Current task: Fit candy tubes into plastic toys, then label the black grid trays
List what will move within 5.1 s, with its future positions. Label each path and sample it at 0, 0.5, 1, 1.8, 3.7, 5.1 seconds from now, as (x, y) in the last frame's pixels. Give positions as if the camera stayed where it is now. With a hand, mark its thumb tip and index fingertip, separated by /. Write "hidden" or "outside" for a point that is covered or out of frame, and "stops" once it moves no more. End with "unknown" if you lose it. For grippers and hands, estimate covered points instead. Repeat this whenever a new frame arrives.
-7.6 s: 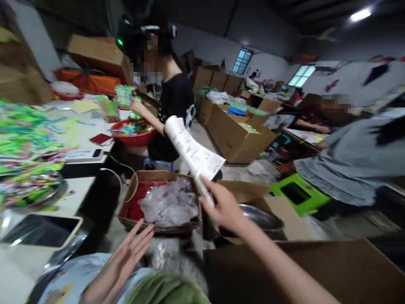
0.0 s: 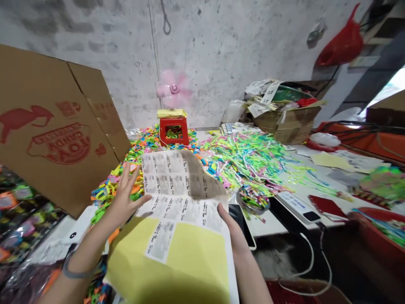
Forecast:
yellow-backed label sheet: (174, 228) (181, 227) (179, 215) (167, 252) (171, 240) (171, 240)
left hand: (151, 192)/(141, 166) (154, 200)/(151, 199) unknown
right hand: (212, 204)/(197, 205) (235, 214)/(221, 219) (244, 223)/(242, 225) (210, 224)/(217, 211) (194, 195)/(189, 184) (209, 217)/(209, 217)

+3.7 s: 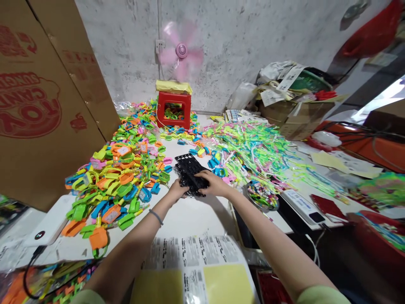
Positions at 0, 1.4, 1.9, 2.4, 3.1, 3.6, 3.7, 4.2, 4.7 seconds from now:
yellow-backed label sheet: (193, 272) (193, 272) (193, 272) (193, 272) (193, 272) (186, 303) (181, 301) (170, 298) (178, 297)
black grid tray: hidden (165, 216) (165, 211) (164, 202) stops
black grid tray: hidden (204, 211) (199, 207) (197, 208) stops
black grid tray: hidden (213, 209) (221, 208) (215, 209) stops
right hand: (201, 191)/(195, 176) (224, 222)/(221, 219) (230, 223)/(235, 212) (226, 230)/(224, 217) (187, 264)/(178, 248) (164, 252)/(159, 238) (159, 247)/(152, 236) (159, 251)/(153, 242) (161, 255)/(155, 246)

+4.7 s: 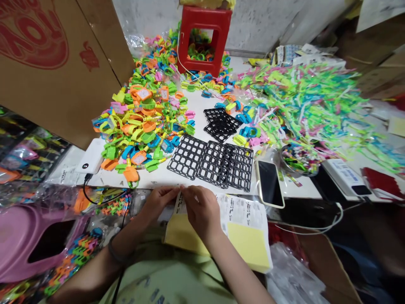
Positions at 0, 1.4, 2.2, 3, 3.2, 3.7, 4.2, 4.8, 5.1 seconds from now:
yellow-backed label sheet: (218, 228) (209, 215) (207, 204) (207, 204) (207, 204) (208, 217) (206, 216) (203, 216) (203, 216)
white printed label: hidden (242, 224) (193, 144) stops
white printed label: hidden hidden hidden hidden hidden (190, 196) (190, 197) (227, 151) (223, 152)
left hand: (181, 188)/(185, 191) (168, 178)/(167, 182) (187, 153)/(193, 144) (184, 160)/(188, 155) (184, 160)/(188, 154) (180, 184)/(181, 183) (182, 180)/(182, 181) (204, 161)/(209, 150) (214, 164)/(220, 154)
right hand: (187, 194)/(182, 187) (248, 211)/(249, 209) (200, 140)/(202, 142) (192, 154)/(196, 145) (193, 152)/(199, 143) (196, 190)/(186, 181) (201, 198)/(190, 190) (235, 152)/(237, 149) (228, 153)/(229, 150)

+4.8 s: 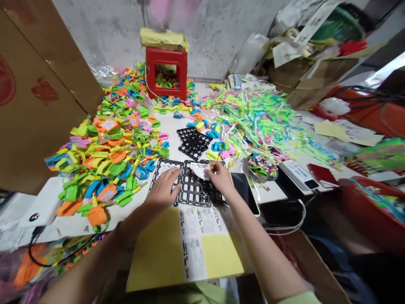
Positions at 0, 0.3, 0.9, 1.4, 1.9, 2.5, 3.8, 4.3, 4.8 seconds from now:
black grid tray: (195, 184) (195, 184) (195, 184) (198, 184) (165, 180) stops
white printed label: (200, 170) (197, 171) (196, 171) (198, 173) (169, 169) stops
white printed label: hidden hidden hidden hidden hidden (189, 230) (218, 182) (214, 171) (211, 172)
left hand: (179, 185)/(182, 172) (190, 185)/(195, 173) (188, 187)/(193, 179) (198, 211)/(196, 182) (165, 207)/(169, 190) (167, 223)/(179, 211) (187, 204)/(195, 190) (204, 183)/(209, 177) (204, 186)/(208, 181)
right hand: (207, 170)/(208, 167) (202, 171)/(203, 168) (199, 177)/(202, 166) (207, 179)/(211, 172) (194, 194)/(191, 183) (190, 223)/(180, 211) (227, 186)/(228, 173) (223, 174)/(221, 164) (221, 172)/(220, 163)

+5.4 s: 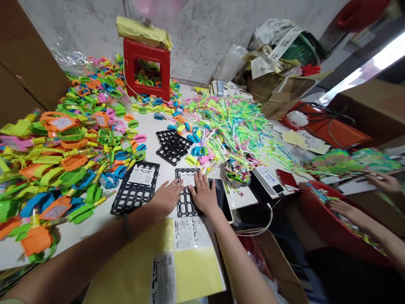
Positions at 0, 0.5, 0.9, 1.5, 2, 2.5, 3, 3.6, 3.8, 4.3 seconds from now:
yellow-backed label sheet: (163, 262) (163, 262) (163, 262) (163, 262) (163, 262) (163, 262) (163, 262) (163, 262) (161, 270) (154, 277)
black grid tray: (188, 193) (187, 193) (149, 180) (141, 184) (134, 188) stops
black grid tray: (173, 142) (173, 142) (173, 142) (172, 147) (168, 162) (159, 196) (168, 202) (168, 188) stops
black grid tray: (172, 152) (172, 152) (172, 152) (171, 154) (176, 167) (207, 227) (195, 192) (194, 186) stops
white printed label: (188, 179) (188, 178) (149, 164) (143, 168) (139, 171) stops
left hand: (178, 195)/(185, 187) (176, 199)/(180, 186) (143, 186)/(139, 171) (123, 192)/(142, 176) (166, 170)/(166, 166) (159, 210)/(142, 186) (163, 223)/(153, 197) (161, 222)/(165, 211) (168, 230)/(173, 226) (171, 225)/(172, 227)
right hand: (190, 185)/(195, 173) (198, 184)/(203, 178) (167, 166)/(166, 165) (173, 167)/(173, 166) (179, 179)/(176, 177) (237, 234)/(239, 234) (211, 216)/(211, 213) (190, 232)/(189, 219) (192, 231)/(187, 227) (195, 240)/(187, 231)

